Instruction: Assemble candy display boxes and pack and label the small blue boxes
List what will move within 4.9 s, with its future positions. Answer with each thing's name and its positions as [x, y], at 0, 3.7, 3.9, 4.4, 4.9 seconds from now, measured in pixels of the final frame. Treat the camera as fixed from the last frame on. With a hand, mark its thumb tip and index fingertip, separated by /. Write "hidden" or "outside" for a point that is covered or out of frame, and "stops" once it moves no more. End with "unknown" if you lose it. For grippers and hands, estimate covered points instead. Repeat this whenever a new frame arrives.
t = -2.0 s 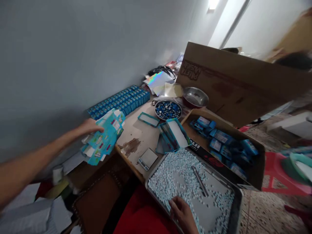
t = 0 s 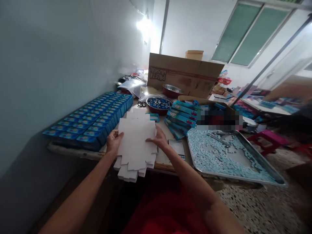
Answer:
stack of flat display box blanks: [136, 144] [149, 145] [126, 135] stops
teal display box with white inside: hidden hidden hidden [138, 140] [141, 149]
left hand: [125, 133]/[122, 132] [145, 133]/[148, 127] [128, 135]/[125, 125] [129, 129]/[127, 125] [132, 129]/[133, 130]
right hand: [147, 138]/[155, 123] [211, 125]/[213, 122] [171, 146]/[170, 134] [149, 131]/[152, 123] [154, 130]/[154, 125]

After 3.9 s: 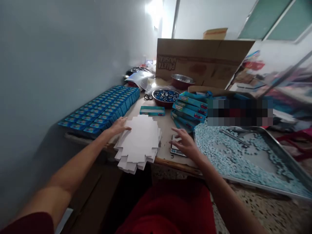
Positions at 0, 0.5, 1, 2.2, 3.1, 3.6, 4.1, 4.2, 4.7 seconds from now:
teal display box with white inside: hidden [140, 134] [140, 143] [146, 148] [144, 152] [146, 153] [139, 134] [138, 131] [143, 137]
left hand: [131, 128]/[128, 119] [132, 122]/[130, 118] [132, 123]/[134, 123] [143, 121]/[142, 122] [144, 128]/[144, 122] [142, 129]/[140, 122] [112, 131]/[111, 131] [103, 138]/[100, 137] [131, 140]/[121, 140]
right hand: [171, 142]/[171, 129] [152, 125]/[156, 117] [155, 124]/[157, 119] [155, 127]/[154, 121] [149, 126]/[151, 127] [146, 128]/[144, 127] unknown

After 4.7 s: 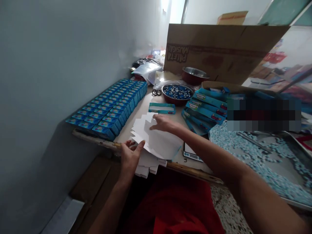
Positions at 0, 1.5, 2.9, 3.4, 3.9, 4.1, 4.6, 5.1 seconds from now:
teal display box with white inside: [156, 138] [164, 169] [164, 156] [165, 154] [161, 140] [154, 131] stops
left hand: [143, 142]/[132, 141] [153, 143]/[156, 139] [154, 136]/[154, 127] [154, 134]/[151, 129] [150, 145]/[149, 143] [151, 139]/[151, 143] [154, 133]/[151, 135] [154, 144]/[149, 142]
right hand: [152, 128]/[154, 121] [168, 141]/[164, 142] [158, 133]/[159, 133] unknown

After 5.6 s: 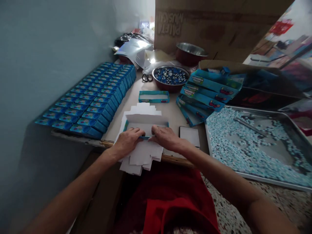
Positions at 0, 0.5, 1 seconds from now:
left hand: [141, 137]/[142, 137] [142, 111]/[148, 115] [140, 123]/[139, 124]
right hand: [151, 140]/[153, 134] [157, 128]/[155, 131] [152, 124]/[150, 125]

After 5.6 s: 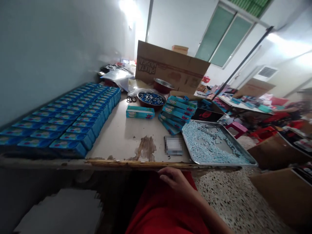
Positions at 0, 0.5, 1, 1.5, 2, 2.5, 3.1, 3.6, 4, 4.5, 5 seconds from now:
teal display box with white inside: [140, 113] [140, 113] [142, 113] [150, 131] [144, 123] [141, 126] stops
teal display box with white inside: [141, 108] [141, 108] [139, 107] [132, 117] [127, 122] [127, 122] [127, 122] [125, 124] [128, 124] [126, 122] [124, 118]
bunch of small blue boxes: [70, 143] [70, 143] [70, 143] [70, 143] [70, 143] [80, 138] [77, 141] [128, 110] [130, 111] [127, 110] [127, 107]
right hand: [160, 176]/[158, 176] [163, 159]/[160, 158] [149, 117]/[146, 120] [158, 130]/[158, 133] [144, 127]/[138, 126] [64, 147]/[84, 125] [67, 151]/[81, 125] [127, 112]/[134, 101] [130, 114]/[132, 102] [123, 112]/[130, 101] [79, 124]/[95, 111]

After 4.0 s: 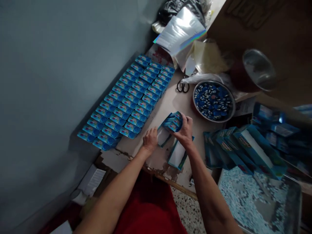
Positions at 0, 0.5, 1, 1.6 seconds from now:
left hand: [153, 133]/[156, 127] [157, 136]/[158, 130] [118, 133]/[126, 124] [117, 135]/[124, 126]
right hand: [172, 129]/[180, 113] [164, 126]/[178, 111] [124, 137]/[138, 122] [125, 136]/[131, 118]

